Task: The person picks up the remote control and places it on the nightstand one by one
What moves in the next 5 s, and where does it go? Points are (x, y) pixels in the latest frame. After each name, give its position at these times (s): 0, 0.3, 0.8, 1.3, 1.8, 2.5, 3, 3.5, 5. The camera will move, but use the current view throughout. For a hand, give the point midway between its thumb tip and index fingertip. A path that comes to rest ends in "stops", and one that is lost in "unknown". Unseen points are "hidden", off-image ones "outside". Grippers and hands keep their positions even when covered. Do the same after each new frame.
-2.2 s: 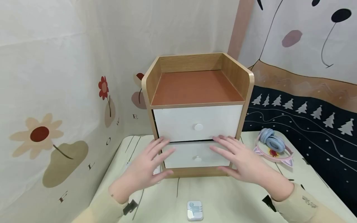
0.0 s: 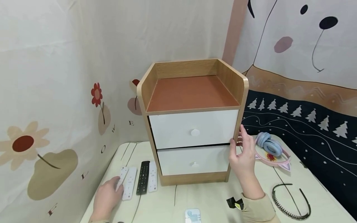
white remote with red button: (122, 178) (121, 178) (120, 178) (124, 158) (129, 128) (130, 97) (158, 92) (181, 96) (197, 93)
left hand: (114, 182) (113, 182) (113, 182) (118, 164) (124, 138) (122, 115) (147, 109) (168, 108) (190, 97)

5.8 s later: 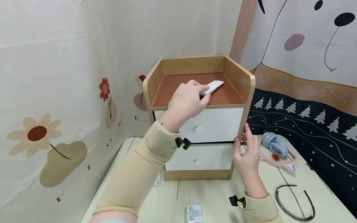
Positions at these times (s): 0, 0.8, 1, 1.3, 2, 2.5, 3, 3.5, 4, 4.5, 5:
white remote control: (135, 179) (135, 179) (135, 179) (135, 179) (135, 179) (135, 179) (135, 179) (135, 179) (135, 173) stops
left hand: (204, 91) (203, 92) (197, 89) (185, 95) (148, 124) (139, 137) (133, 151) (131, 161) (131, 170) stops

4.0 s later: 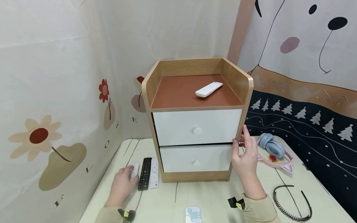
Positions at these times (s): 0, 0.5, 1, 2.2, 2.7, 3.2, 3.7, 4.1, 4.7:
white remote control: (134, 173) (133, 173) (133, 171) (136, 127) (139, 105) (182, 96) (187, 93) (188, 92) (195, 89)
left hand: (129, 172) (126, 173) (127, 173) (131, 134) (134, 114) (172, 105) (179, 100) (182, 98) (187, 96)

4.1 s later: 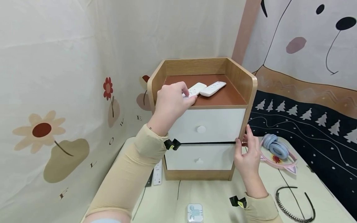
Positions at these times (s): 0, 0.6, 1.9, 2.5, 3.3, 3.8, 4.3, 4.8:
white remote control: (193, 91) (200, 88) (206, 87) stops
left hand: (186, 97) (192, 95) (200, 94) (196, 90) (164, 105) (139, 125) (141, 145) (143, 159)

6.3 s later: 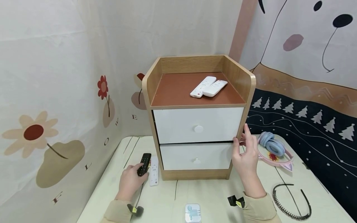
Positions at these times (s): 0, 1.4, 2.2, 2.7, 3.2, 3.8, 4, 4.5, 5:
black remote control: (143, 165) (136, 130) (132, 99) (167, 95) (180, 94) (184, 93) (185, 92) (190, 89) (193, 87)
left hand: (139, 169) (131, 138) (126, 111) (158, 108) (170, 106) (175, 101) (177, 99) (183, 95) (185, 93)

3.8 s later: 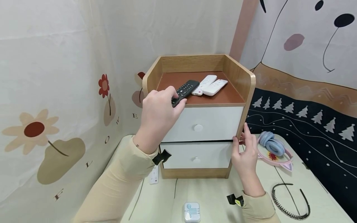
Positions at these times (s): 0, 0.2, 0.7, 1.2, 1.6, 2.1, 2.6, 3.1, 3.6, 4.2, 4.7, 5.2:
black remote control: (184, 92) (185, 92) (189, 88) (193, 86) stops
left hand: (175, 100) (177, 98) (183, 94) (185, 92) (186, 90) (186, 91) (184, 92) (171, 100) (140, 114) (137, 132) (145, 145) (148, 159)

